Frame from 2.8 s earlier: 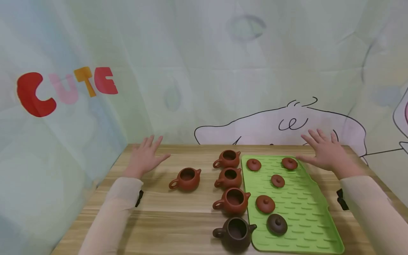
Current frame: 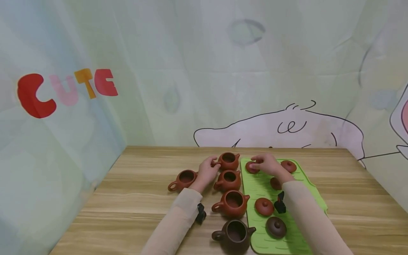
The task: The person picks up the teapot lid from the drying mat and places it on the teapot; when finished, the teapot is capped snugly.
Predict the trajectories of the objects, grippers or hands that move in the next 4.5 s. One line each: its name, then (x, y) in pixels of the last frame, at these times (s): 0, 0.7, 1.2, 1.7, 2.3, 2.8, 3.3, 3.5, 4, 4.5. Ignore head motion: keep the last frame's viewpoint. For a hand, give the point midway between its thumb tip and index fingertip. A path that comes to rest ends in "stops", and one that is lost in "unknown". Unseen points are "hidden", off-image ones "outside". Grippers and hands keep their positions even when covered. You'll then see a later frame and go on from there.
red clay teapot lid: (252, 167) (252, 167) (247, 155) (232, 152) (229, 156) stops
left hand: (211, 160) (211, 162) (211, 162) (211, 162) (211, 162) (211, 162) (211, 162) (212, 161) (204, 158) (184, 162)
right hand: (242, 161) (242, 163) (238, 153) (224, 150) (220, 152) (218, 154) (218, 155) (219, 153) (244, 148) (270, 150)

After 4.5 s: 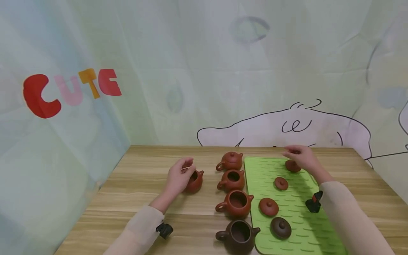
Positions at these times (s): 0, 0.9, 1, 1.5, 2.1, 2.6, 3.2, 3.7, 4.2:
red clay teapot lid: (293, 166) (293, 166) (293, 166) (293, 166) (293, 166) (285, 160) (261, 152) (239, 153) (214, 156)
left hand: (188, 162) (170, 179) (169, 180) (169, 182) stops
right hand: (274, 150) (283, 157) (283, 158) (283, 161) (283, 160) (275, 155) (252, 149) (231, 150) (206, 153)

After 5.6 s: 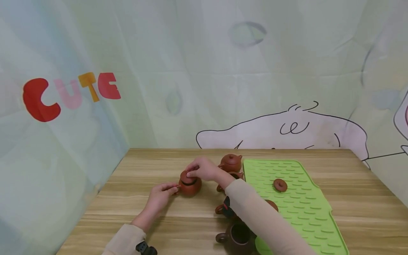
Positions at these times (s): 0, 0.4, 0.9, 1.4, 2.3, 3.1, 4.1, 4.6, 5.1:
small red clay teapot lid: (280, 185) (280, 185) (280, 185) (280, 185) (280, 185) (280, 185) (280, 185) (279, 185) (269, 174)
left hand: (171, 185) (170, 186) (171, 186) (170, 183) (195, 175) (208, 181) (214, 183) stops
right hand: (179, 173) (180, 174) (180, 175) (188, 165) (250, 158) (269, 175) (270, 182) (271, 183) (260, 173)

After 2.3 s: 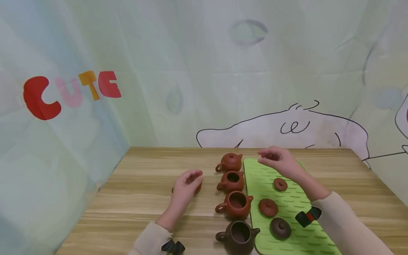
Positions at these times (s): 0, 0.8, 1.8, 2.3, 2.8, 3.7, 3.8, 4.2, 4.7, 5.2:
small red clay teapot lid: (280, 184) (280, 184) (280, 184) (280, 184) (269, 173) (236, 170) (234, 172) (233, 177) stops
left hand: (195, 174) (209, 180) (215, 182) stops
right hand: (250, 157) (270, 174) (271, 181) (271, 182) (261, 172) (228, 169) (226, 170) (225, 174) stops

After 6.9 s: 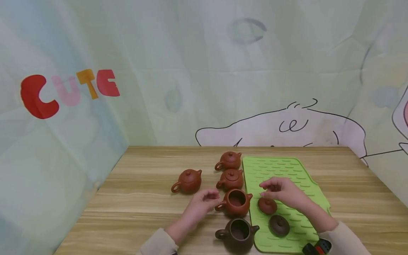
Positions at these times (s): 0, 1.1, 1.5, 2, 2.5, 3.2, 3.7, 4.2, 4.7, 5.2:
red clay teapot lid: (267, 205) (267, 205) (267, 206) (264, 197) (249, 193) (237, 196) stops
right hand: (252, 189) (256, 201) (256, 201) (254, 193) (240, 189) (227, 191) stops

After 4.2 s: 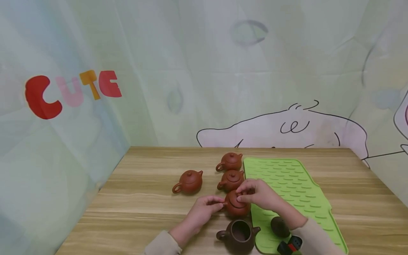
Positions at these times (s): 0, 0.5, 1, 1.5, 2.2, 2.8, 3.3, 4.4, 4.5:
dark brown teapot lid: (280, 227) (280, 227) (280, 227) (280, 227) (280, 227) (280, 226) (279, 226) (276, 221) (275, 218)
left hand: (217, 202) (217, 202) (217, 202) (211, 203) (214, 220) (216, 229) stops
right hand: (228, 194) (228, 195) (229, 193) (249, 198) (265, 212) (267, 220) (268, 221) (265, 216) (265, 214)

